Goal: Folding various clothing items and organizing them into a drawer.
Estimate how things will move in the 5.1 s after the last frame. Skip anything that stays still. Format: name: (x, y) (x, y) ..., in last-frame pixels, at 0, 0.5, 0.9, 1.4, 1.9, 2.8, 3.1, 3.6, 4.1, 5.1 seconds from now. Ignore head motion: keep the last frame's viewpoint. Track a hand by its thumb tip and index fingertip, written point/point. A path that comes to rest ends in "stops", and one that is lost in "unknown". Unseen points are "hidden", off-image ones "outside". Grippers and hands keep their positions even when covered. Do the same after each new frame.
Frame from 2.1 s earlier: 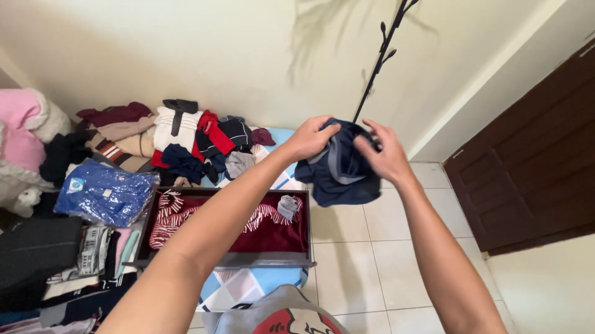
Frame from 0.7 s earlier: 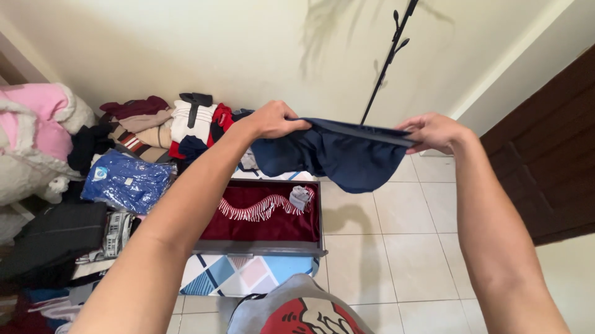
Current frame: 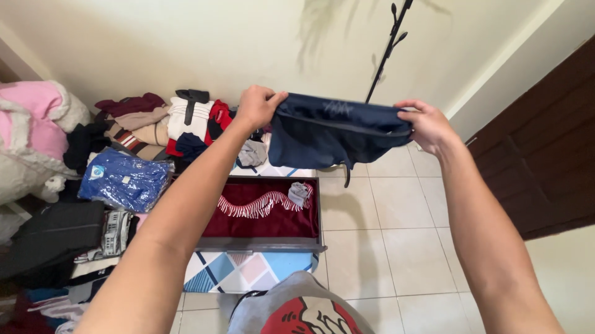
navy blue boxer briefs: (337, 132) (347, 166) (406, 179) (335, 173) (320, 178) (333, 164) (376, 182) (347, 179) (339, 149) (317, 149)
left hand: (284, 94)/(275, 107) (281, 131)/(269, 126) (365, 162)/(356, 137) (366, 147)/(355, 115) (331, 152)/(320, 132) (239, 139)/(245, 142) (343, 159)/(340, 137) (341, 146)/(352, 132) (275, 137)/(285, 143) (314, 106)/(310, 108)
right hand: (399, 115)/(399, 106) (403, 146)/(397, 117) (377, 140)/(375, 134) (376, 126)/(366, 122) (339, 141)/(339, 134) (386, 131)/(377, 131) (367, 134)/(358, 133) (387, 135)/(379, 134) (408, 119)/(396, 118) (308, 133)/(319, 107)

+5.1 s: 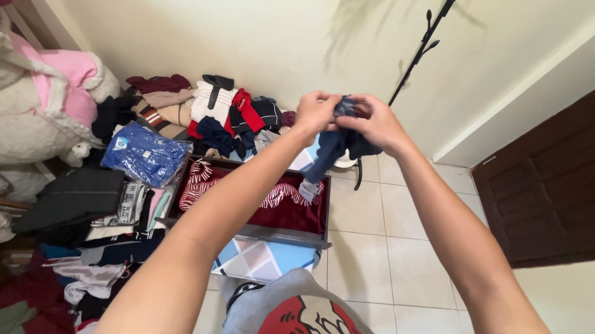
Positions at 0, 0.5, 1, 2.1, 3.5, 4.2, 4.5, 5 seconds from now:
navy blue boxer briefs: (339, 139) (341, 145) (308, 159) (234, 101) (223, 88) (240, 84) (237, 82) (250, 109)
left hand: (341, 97)/(337, 99) (331, 116)/(328, 108) (311, 141)/(307, 135) (208, 69)/(208, 68) (223, 78)/(227, 64) (230, 74)/(223, 66) (236, 74)/(232, 70) (245, 99)/(247, 99)
right hand: (333, 122)/(346, 98) (364, 112)/(362, 100) (324, 145)/(325, 123) (248, 89)/(257, 80) (214, 96)/(233, 72) (247, 79)/(262, 69) (222, 63)/(245, 76) (251, 97)/(262, 100)

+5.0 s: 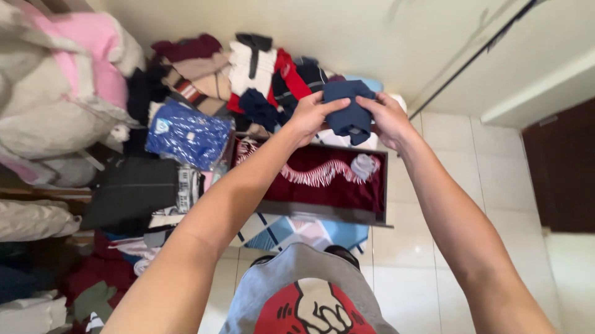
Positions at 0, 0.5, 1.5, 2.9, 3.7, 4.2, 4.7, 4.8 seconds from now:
navy blue boxer briefs: (350, 109) (363, 170) (363, 195) (362, 186) (361, 188) (364, 197) (367, 203) (367, 205)
small folded pale gray garment: (363, 166) (363, 166) (363, 166) (364, 199) (366, 199) (366, 211) (367, 215) (367, 216)
left hand: (351, 100)/(341, 93) (360, 168)/(354, 161) (358, 192)/(350, 184) (362, 196)/(358, 189) (365, 202)/(366, 194) (361, 214)/(361, 202) (358, 213)/(364, 200) (360, 217)/(365, 204)
right hand: (356, 96)/(361, 94) (369, 163)/(381, 152) (370, 194)/(366, 187) (369, 197)/(364, 187) (370, 201)/(366, 185) (371, 202)/(370, 201) (376, 212)/(371, 204) (377, 214)/(373, 206)

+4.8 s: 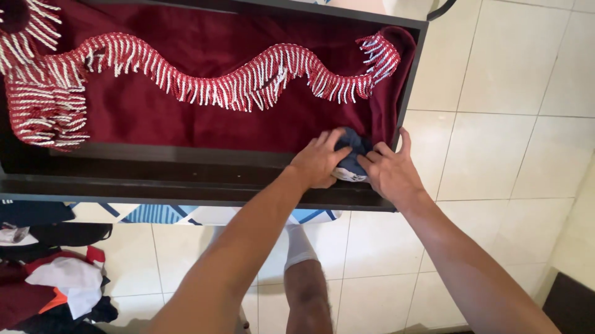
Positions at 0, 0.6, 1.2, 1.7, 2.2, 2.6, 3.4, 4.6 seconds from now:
left hand: (333, 178)/(349, 149) (338, 176)/(346, 159) (323, 113)/(324, 100) outside outside outside unknown
right hand: (368, 176)/(363, 157) (369, 176)/(365, 151) (368, 126)/(362, 118) (250, 1)/outside outside outside unknown

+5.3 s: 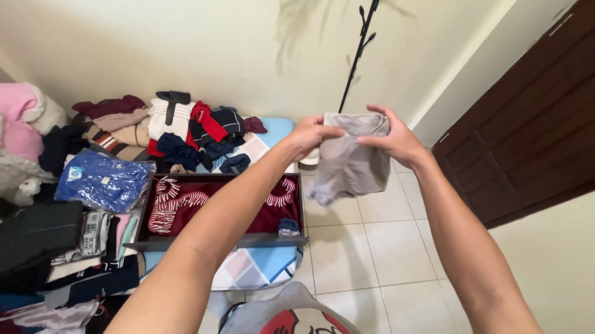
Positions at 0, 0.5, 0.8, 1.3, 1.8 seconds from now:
gray boxer briefs with lettered waistband: (351, 156) (313, 146) (289, 152) (304, 120) (287, 109)
left hand: (349, 133)/(345, 122) (325, 113)/(322, 104) (300, 105)/(298, 94) (224, 138)/(220, 126) (249, 123)/(245, 125)
right hand: (361, 144)/(372, 106) (340, 141)/(341, 117) (299, 124)/(310, 125) (320, 84)/(322, 79) (292, 68)/(295, 62)

